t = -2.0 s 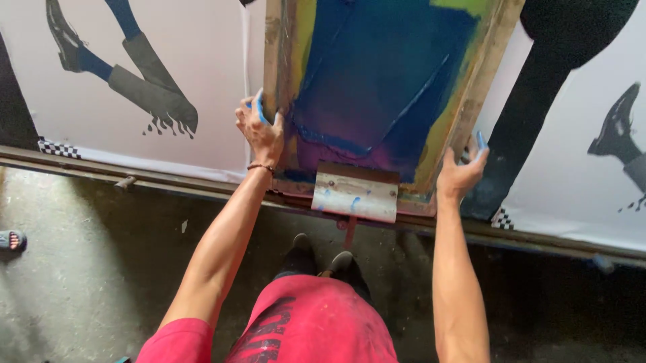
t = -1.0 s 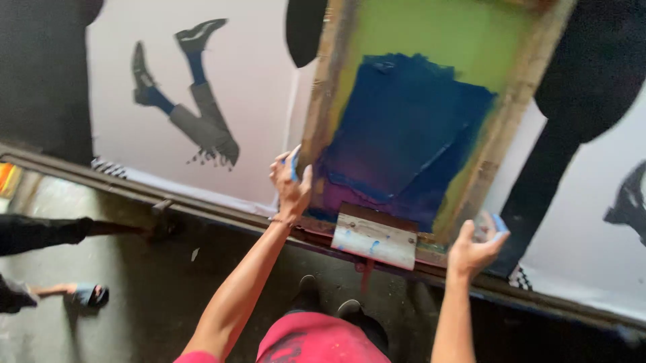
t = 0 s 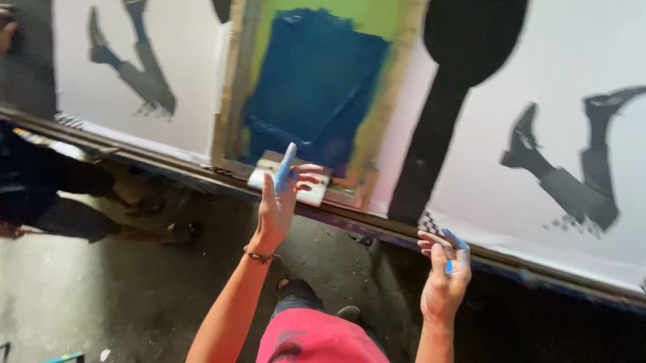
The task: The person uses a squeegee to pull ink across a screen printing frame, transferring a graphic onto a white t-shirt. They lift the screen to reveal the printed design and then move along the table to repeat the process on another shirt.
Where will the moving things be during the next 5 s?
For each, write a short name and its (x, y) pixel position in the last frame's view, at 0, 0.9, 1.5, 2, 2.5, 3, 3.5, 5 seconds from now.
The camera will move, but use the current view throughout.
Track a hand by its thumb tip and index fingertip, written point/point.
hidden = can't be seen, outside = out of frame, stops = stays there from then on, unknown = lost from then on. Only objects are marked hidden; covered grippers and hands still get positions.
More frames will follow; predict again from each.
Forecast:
left hand: (266, 174)/(295, 146) (527, 247)/(540, 250) outside outside outside outside (644, 288)/outside outside
right hand: (437, 246)/(442, 234) (583, 237)/(619, 220) outside outside outside outside outside outside

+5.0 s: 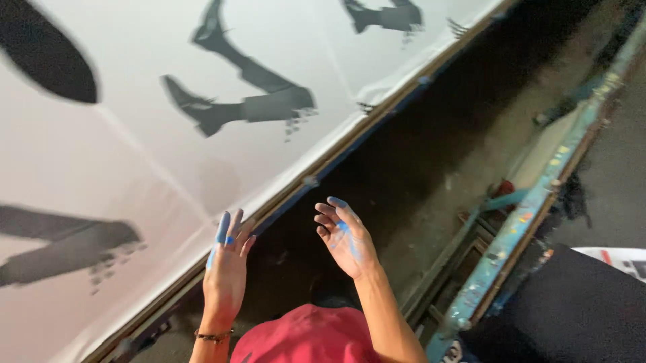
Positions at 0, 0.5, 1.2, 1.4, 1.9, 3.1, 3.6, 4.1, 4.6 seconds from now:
left hand: (223, 244)/(226, 213) (353, 156)/(368, 146) (437, 57)/(445, 64) (445, 46)/(453, 55) (494, 19)/(496, 25) outside outside outside outside
right hand: (337, 209)/(331, 201) (446, 175)/(437, 169) (499, 111)/(491, 107) (508, 101)/(500, 98) (548, 54)/(542, 52) outside outside outside outside

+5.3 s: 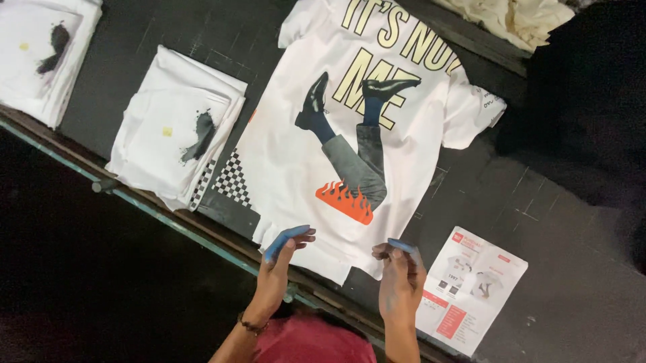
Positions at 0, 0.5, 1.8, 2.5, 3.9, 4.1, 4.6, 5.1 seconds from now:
left hand: (291, 239)/(309, 231) (295, 207)/(314, 205) (300, 191)/(317, 193) (308, 203)/(327, 205) outside outside (386, 335)/(392, 329) (335, 286)/(357, 271)
right hand: (398, 253)/(389, 244) (396, 242)/(388, 238) (388, 231)/(380, 229) (394, 253)/(386, 249) outside outside (481, 353)/(473, 348) unknown

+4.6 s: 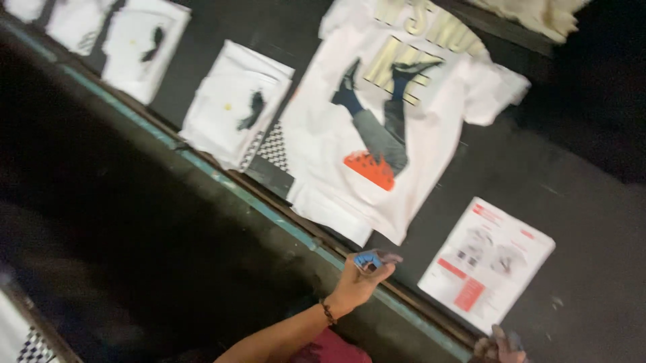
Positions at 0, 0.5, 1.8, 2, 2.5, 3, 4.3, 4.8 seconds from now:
left hand: (393, 264)/(400, 263) (351, 221)/(374, 219) outside outside outside outside outside outside

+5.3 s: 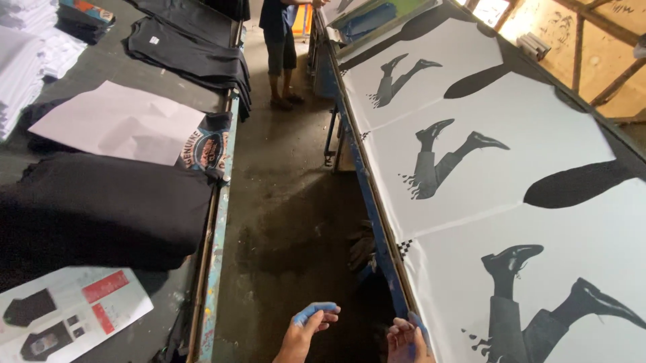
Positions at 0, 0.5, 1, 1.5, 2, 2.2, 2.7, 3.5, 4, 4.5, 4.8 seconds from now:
left hand: (320, 309)/(335, 306) (334, 300)/(347, 298) (352, 302)/(364, 302) (354, 299)/(366, 299) (352, 303)/(363, 302) (352, 303)/(364, 303) (349, 304)/(361, 304) (311, 304)/(323, 298) outside outside outside
right hand: (419, 329)/(411, 317) (432, 327)/(423, 314) (428, 331)/(420, 318) (431, 326)/(422, 316) (428, 327)/(418, 316) (425, 328)/(416, 317) (426, 330)/(417, 319) (402, 297)/(391, 287) (349, 315)/(336, 309) outside outside

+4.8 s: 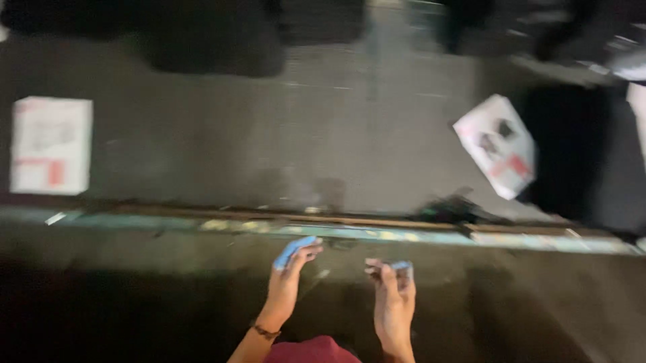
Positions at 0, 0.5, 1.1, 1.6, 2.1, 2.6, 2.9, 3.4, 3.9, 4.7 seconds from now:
left hand: (303, 252)/(315, 241) (101, 268)/(114, 250) outside outside outside outside outside outside outside outside
right hand: (386, 268)/(386, 267) (202, 243)/(210, 259) (26, 209)/(26, 209) outside outside outside outside outside outside outside

